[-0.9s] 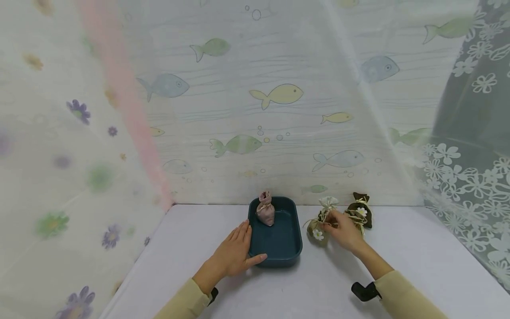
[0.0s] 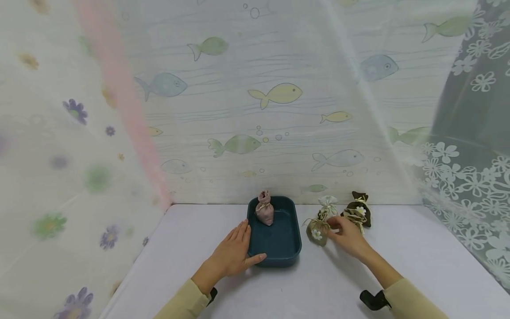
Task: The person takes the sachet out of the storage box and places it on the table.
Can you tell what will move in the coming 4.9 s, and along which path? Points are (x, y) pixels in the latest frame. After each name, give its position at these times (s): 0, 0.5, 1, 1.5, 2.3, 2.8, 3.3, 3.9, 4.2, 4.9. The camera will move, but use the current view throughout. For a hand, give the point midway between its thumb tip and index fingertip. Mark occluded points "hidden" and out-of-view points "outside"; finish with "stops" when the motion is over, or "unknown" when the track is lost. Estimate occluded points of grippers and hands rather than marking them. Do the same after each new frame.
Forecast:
pink drawstring sachet: (265, 210) (265, 210) (265, 210) (265, 210) (264, 211) (264, 211) (263, 213) (263, 206) (262, 206) (279, 217)
right hand: (323, 227) (328, 228) (315, 219) (281, 196) (270, 199) (264, 204) (263, 208) (264, 202) (263, 202) (279, 211)

